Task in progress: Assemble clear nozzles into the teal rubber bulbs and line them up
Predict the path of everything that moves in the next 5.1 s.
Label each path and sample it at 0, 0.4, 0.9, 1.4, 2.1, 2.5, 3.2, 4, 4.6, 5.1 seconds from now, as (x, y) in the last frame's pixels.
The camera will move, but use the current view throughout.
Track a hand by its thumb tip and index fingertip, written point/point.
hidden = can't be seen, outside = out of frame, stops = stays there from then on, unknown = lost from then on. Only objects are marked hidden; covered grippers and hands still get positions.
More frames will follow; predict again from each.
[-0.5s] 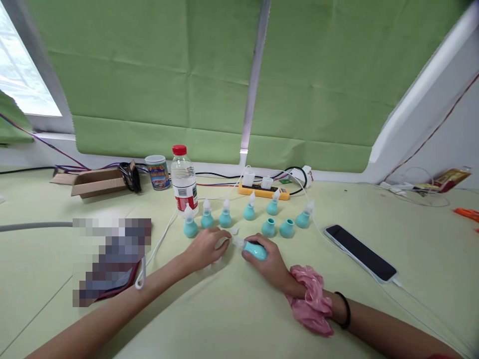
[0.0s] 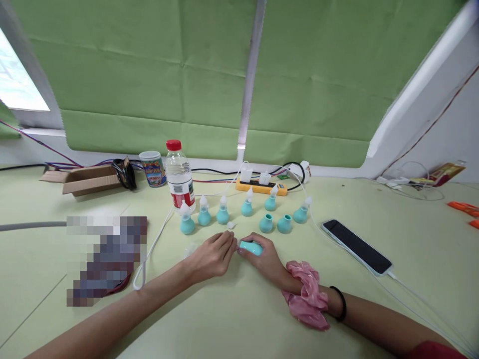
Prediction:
teal rubber bulb: (251, 248) (252, 249) (250, 252) (252, 249) (252, 250) (251, 251) (259, 242) (259, 244) (265, 249) (265, 221)
clear plastic nozzle: (237, 244) (237, 244) (235, 247) (237, 243) (237, 245) (236, 246) (242, 235) (241, 233) (228, 223) hidden
left hand: (234, 249)/(239, 245) (233, 244)/(234, 248) (237, 248)/(237, 246) (234, 244)/(237, 246) (228, 245)/(230, 250) (228, 245)/(229, 252) (224, 232)/(223, 237) (233, 225)/(239, 231) (240, 212)/(229, 235) (233, 252)/(237, 249)
right hand: (240, 250)/(241, 246) (241, 250)/(242, 246) (241, 253)/(241, 247) (242, 251)/(243, 246) (242, 252)/(243, 246) (241, 252)/(242, 248) (247, 240)/(249, 238) (246, 244)/(247, 239) (250, 257)/(251, 252) (257, 219)/(256, 217)

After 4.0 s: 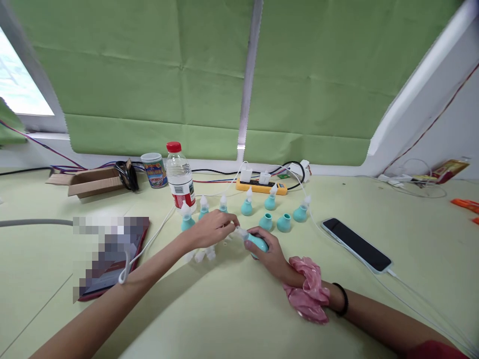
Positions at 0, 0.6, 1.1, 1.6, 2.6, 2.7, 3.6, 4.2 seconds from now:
teal rubber bulb: (257, 242) (263, 247) (263, 220) (246, 225) (240, 225) stops
teal rubber bulb: (223, 209) (223, 209) (223, 209) (223, 209) (232, 211) (243, 227) (246, 253) (247, 250)
clear plastic nozzle: (241, 232) (228, 223) hidden hidden hidden hidden hidden hidden
clear plastic nozzle: (223, 200) (223, 200) (223, 200) (223, 200) (247, 212) (254, 222) (231, 246) (231, 248)
left hand: (232, 225)/(239, 230) (239, 212)/(228, 233) (233, 250)/(237, 247) (223, 259)/(227, 250) (225, 257)/(229, 250) (224, 256)/(227, 248) (228, 249)/(228, 244) (220, 247)/(228, 241)
right hand: (245, 243)/(246, 238) (248, 255)/(250, 250) (256, 219)/(255, 217) (243, 220)/(245, 215) (239, 215)/(240, 203) (243, 230)/(243, 218) (234, 255)/(238, 251) (236, 253)/(237, 246)

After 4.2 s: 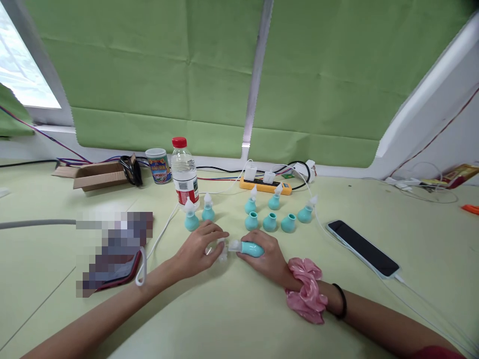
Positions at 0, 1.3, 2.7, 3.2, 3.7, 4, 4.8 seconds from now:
teal rubber bulb: (252, 249) (249, 254) (254, 273) (277, 206) (266, 204) (264, 210) (264, 210)
teal rubber bulb: (251, 205) (251, 205) (251, 205) (251, 205) (251, 205) (251, 205) (239, 209)
clear plastic nozzle: (234, 246) (235, 250) (226, 268) hidden hidden hidden hidden
left hand: (224, 245)/(232, 239) (230, 247)/(231, 252) (229, 244)/(220, 270) (231, 257)/(235, 240) (227, 252)/(231, 240) (226, 251)/(231, 242) (221, 250)/(225, 240)
right hand: (240, 252)/(241, 244) (239, 253)/(240, 245) (242, 286)/(245, 278) (270, 201)/(269, 200) (264, 200)/(267, 199) (261, 201)/(266, 197) (243, 207)/(243, 205)

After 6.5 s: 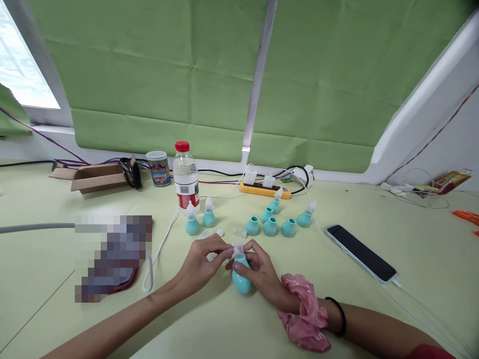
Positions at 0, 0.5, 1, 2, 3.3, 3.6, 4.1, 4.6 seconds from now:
teal rubber bulb: (241, 274) (243, 276) (244, 272) (251, 255) (242, 201) (245, 203) (251, 206) (251, 206)
teal rubber bulb: (209, 218) (209, 218) (209, 218) (209, 218) (209, 218) (209, 218) (207, 220) (247, 241)
clear plastic nozzle: (239, 250) (238, 251) (241, 246) (243, 238) hidden hidden hidden hidden
clear plastic nozzle: (209, 204) (209, 204) (209, 204) (209, 204) (209, 204) (209, 204) (207, 205) (258, 223)
left hand: (233, 250)/(237, 261) (236, 253)/(236, 255) (235, 252)/(241, 254) (221, 242)/(224, 245) (229, 257)/(235, 243) (228, 261)/(237, 249) (231, 264)/(242, 246) (223, 265)/(220, 255)
right hand: (236, 264)/(244, 257) (236, 267)/(244, 257) (237, 261)/(243, 256) (244, 246)/(242, 238) (233, 205)/(233, 201) (236, 213)/(235, 211) (205, 218)/(207, 216) (246, 237)/(238, 231)

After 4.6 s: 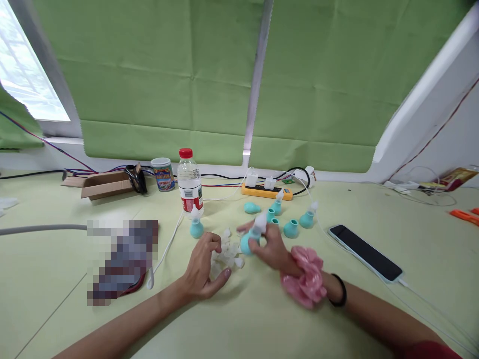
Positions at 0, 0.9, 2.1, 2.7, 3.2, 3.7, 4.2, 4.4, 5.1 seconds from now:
teal rubber bulb: (249, 242) (245, 297) (248, 263) (249, 261) (248, 259) (243, 264) (245, 262) (245, 262) (247, 257)
clear plastic nozzle: (260, 224) (229, 294) (236, 252) (237, 250) (237, 246) (236, 246) stops
left hand: (227, 266)/(224, 257) (232, 255)/(235, 247) (229, 257)/(238, 252) (226, 260)/(233, 254) (230, 252)/(236, 245) (227, 255)/(235, 254) (232, 253)/(237, 247) (228, 253)/(236, 249) (228, 250)/(231, 252)
right hand: (248, 238)/(241, 233) (230, 312)/(223, 294) (239, 262)/(233, 255) (241, 260)/(237, 250) (241, 262)/(239, 244) (240, 269)/(238, 244) (241, 267)/(241, 242) (240, 268)/(240, 243) (244, 257)/(242, 238)

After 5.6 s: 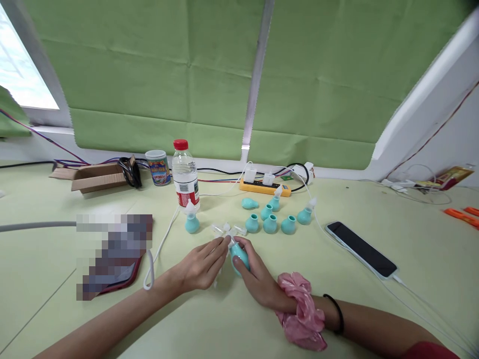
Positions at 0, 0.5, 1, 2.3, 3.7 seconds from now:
teal rubber bulb: (239, 258) (240, 260) (246, 251) (256, 265) (272, 241)
clear plastic nozzle: (231, 240) (230, 242) (240, 231) hidden hidden
left hand: (222, 259)/(229, 255) (221, 265)/(231, 260) (220, 237)/(224, 234) (225, 243)/(223, 250) (228, 260)/(229, 231)
right hand: (236, 257)/(232, 239) (236, 256)/(232, 241) (243, 247)/(241, 235) (245, 282)/(244, 273) (221, 255)/(219, 227)

